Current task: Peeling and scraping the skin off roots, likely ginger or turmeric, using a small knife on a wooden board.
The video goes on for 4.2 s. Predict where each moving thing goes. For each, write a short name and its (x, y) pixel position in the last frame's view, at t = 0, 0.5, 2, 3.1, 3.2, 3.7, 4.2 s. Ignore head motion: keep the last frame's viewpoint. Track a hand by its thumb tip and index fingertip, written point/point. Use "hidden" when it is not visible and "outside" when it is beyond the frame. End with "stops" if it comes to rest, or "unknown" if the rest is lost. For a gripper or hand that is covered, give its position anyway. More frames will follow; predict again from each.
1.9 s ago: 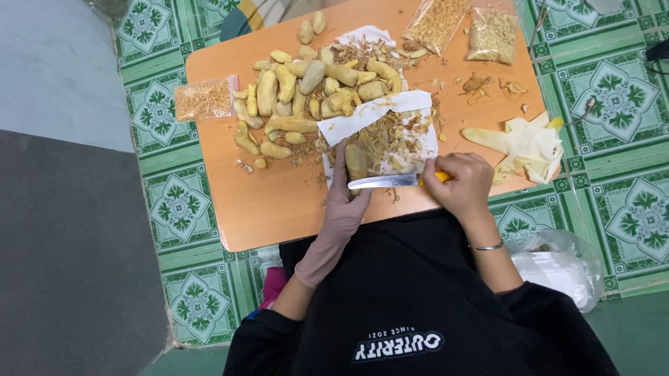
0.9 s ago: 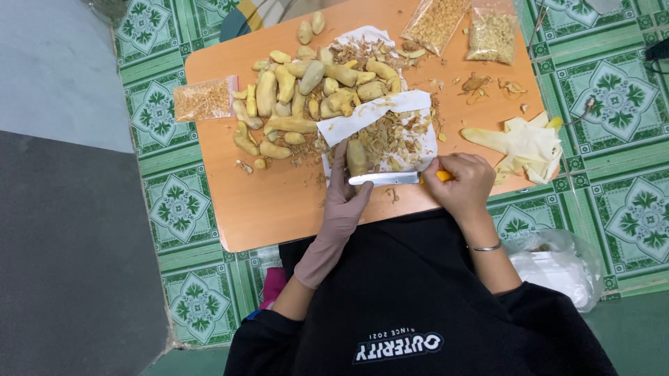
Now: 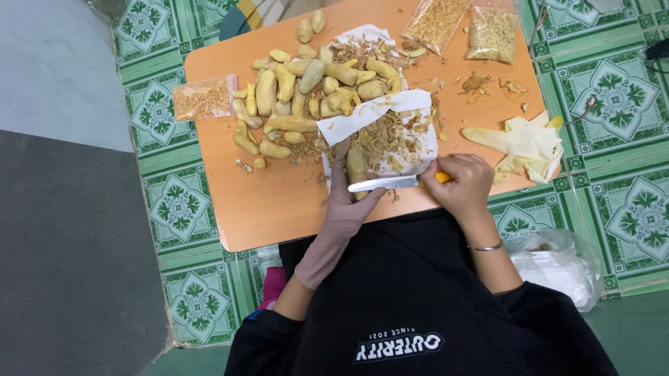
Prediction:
small knife with yellow handle: (406, 182) (405, 183) (403, 184) (376, 185) (367, 186) (371, 181) (401, 127)
left hand: (381, 186)/(341, 138) (383, 189)/(341, 143) (383, 189)/(345, 142) (385, 186)/(356, 149) (388, 189)/(363, 152) (383, 192)/(356, 156) (379, 185)/(360, 142)
right hand: (433, 162)/(443, 183) (432, 164)/(445, 185) (433, 167)/(442, 186) (404, 169)/(409, 178) (397, 169)/(402, 183) (403, 167)/(408, 179) (414, 145)/(421, 141)

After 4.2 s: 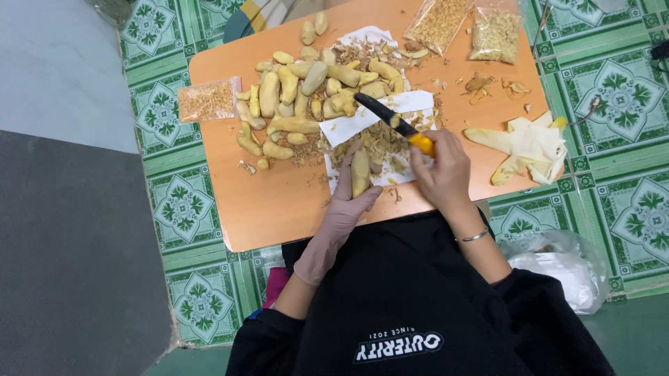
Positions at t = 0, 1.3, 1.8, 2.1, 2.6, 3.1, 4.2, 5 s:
small knife with yellow handle: (401, 126) (373, 165) (389, 150) (414, 122) (398, 180) (400, 180) (402, 174) (401, 173)
left hand: (379, 184)/(360, 142) (379, 190)/(366, 145) (382, 193)/(360, 140) (373, 190)/(348, 139) (378, 190)/(354, 141) (373, 189)/(355, 145) (367, 179)/(354, 146) (356, 176)/(351, 143)
right hand: (415, 145)/(421, 140) (392, 170)/(399, 164) (418, 146)/(416, 152) (441, 138)/(431, 141) (416, 163)/(435, 175) (420, 161)/(441, 177) (428, 157)/(446, 177) (428, 155)/(443, 175)

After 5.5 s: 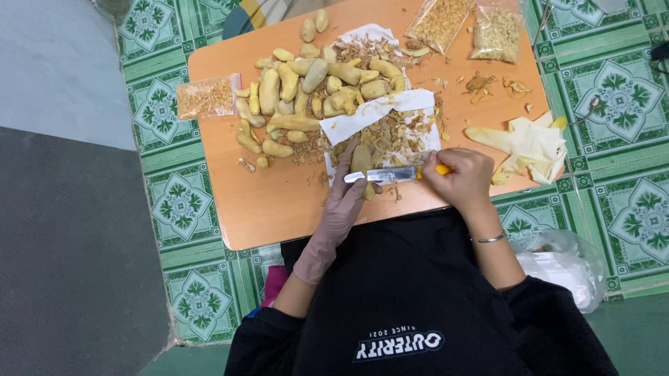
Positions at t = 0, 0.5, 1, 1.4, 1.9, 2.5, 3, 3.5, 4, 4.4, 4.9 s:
small knife with yellow handle: (402, 173) (404, 173) (404, 172) (405, 171) (405, 168) (409, 153) (412, 150) (408, 142) (402, 167) stops
left hand: (361, 178)/(353, 142) (363, 177)/(360, 145) (360, 173)/(359, 143) (358, 174)/(357, 145) (355, 171)/(357, 146) (348, 167)/(352, 141) (350, 167)/(352, 138) (349, 165)/(346, 136) (323, 166)/(344, 137) (356, 181)/(346, 138) (360, 181)/(348, 138)
right hand: (429, 155)/(446, 177) (433, 154)/(447, 176) (433, 155)/(448, 177) (434, 154)/(450, 176) (435, 153)/(448, 175) (435, 144)/(444, 163) (416, 152)/(440, 154) (420, 151)/(434, 153) (428, 153)/(438, 166) (426, 154)/(442, 171) (431, 152)/(446, 173)

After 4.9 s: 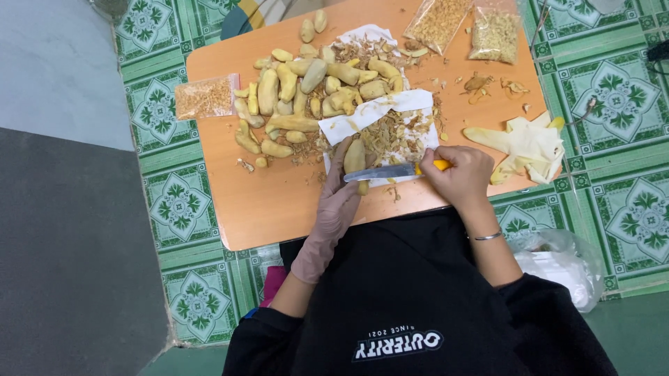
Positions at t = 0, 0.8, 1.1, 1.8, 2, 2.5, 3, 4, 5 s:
small knife with yellow handle: (401, 169) (402, 168) (403, 166) (402, 166) (403, 165) (402, 163) (401, 166) (398, 169) (395, 155)
pale yellow ginger root: (356, 166) (356, 167) (355, 170) (353, 169) (353, 170) (351, 176) (351, 174) (350, 175) (340, 179)
left hand: (359, 181)/(347, 138) (358, 177)/(350, 140) (357, 171)/(352, 142) (360, 172)/(350, 139) (357, 172)/(350, 142) (352, 167)/(348, 146) (352, 169)/(345, 143) (342, 166)/(346, 142) (338, 175)/(330, 143)
right hand: (429, 151)/(445, 173) (435, 152)/(447, 173) (437, 151)/(448, 171) (434, 151)/(445, 171) (434, 150)/(446, 171) (433, 147)/(442, 168) (430, 147)/(443, 170) (419, 153)/(437, 168) (417, 142)/(430, 161)

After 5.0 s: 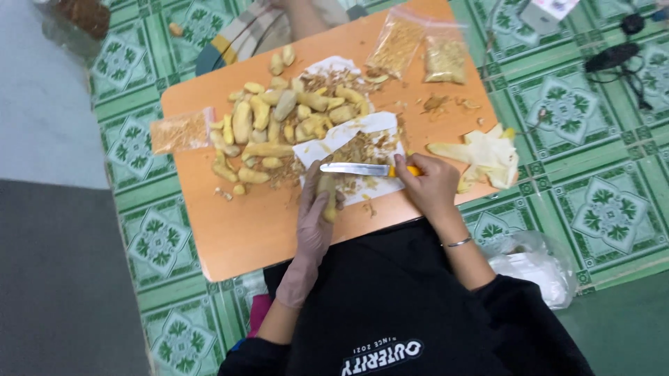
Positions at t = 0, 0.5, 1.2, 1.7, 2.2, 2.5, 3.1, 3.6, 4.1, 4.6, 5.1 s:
small knife with yellow handle: (377, 170) (399, 155) (377, 155) (378, 160) (377, 163) (378, 163) (382, 151) (416, 131) (401, 149) (400, 160) (405, 166)
pale yellow ginger root: (327, 195) (339, 191) (315, 149) (315, 149) (313, 147) (311, 146) (315, 188) (332, 189) stops
left hand: (325, 192)/(316, 161) (341, 184)/(334, 162) (319, 156)/(320, 134) (317, 157)/(324, 138) (313, 154)/(320, 135) (311, 154)/(320, 134) (301, 181)/(309, 156) (339, 193)/(323, 164) stops
right hand: (397, 157)/(411, 174) (403, 165)/(404, 155) (401, 172)/(396, 156) (399, 170)/(395, 158) (397, 175)/(396, 163) (397, 174)/(396, 162) (402, 169)/(402, 157) (431, 157)/(427, 142) (417, 165)/(423, 155) (415, 172)/(419, 166) (420, 179)/(426, 171)

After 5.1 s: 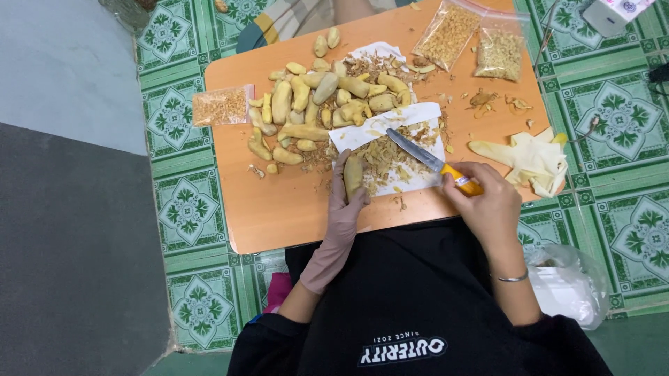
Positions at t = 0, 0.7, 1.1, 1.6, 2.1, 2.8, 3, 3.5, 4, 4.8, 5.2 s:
small knife with yellow handle: (433, 163) (395, 176) (383, 189) (386, 189) (387, 188) (388, 189) (389, 188) (390, 190) (388, 187) (455, 119) (443, 130)
left hand: (362, 185)/(346, 152) (360, 195)/(345, 151) (352, 190)/(337, 150) (374, 192)/(343, 152) (380, 189)/(350, 151) (382, 190)/(348, 152) (381, 186)/(352, 152) (381, 189)/(348, 150) (380, 183)/(354, 152) (378, 186)/(354, 153) (375, 184)/(356, 153)
right hand: (448, 177)/(455, 170) (410, 186)/(412, 174) (400, 194)/(403, 183) (402, 195)/(406, 184) (403, 193)/(408, 183) (403, 194)/(410, 184) (403, 193)/(410, 184) (404, 196)/(409, 185) (404, 193)/(409, 182) (455, 149)/(460, 143) (449, 157)/(456, 139)

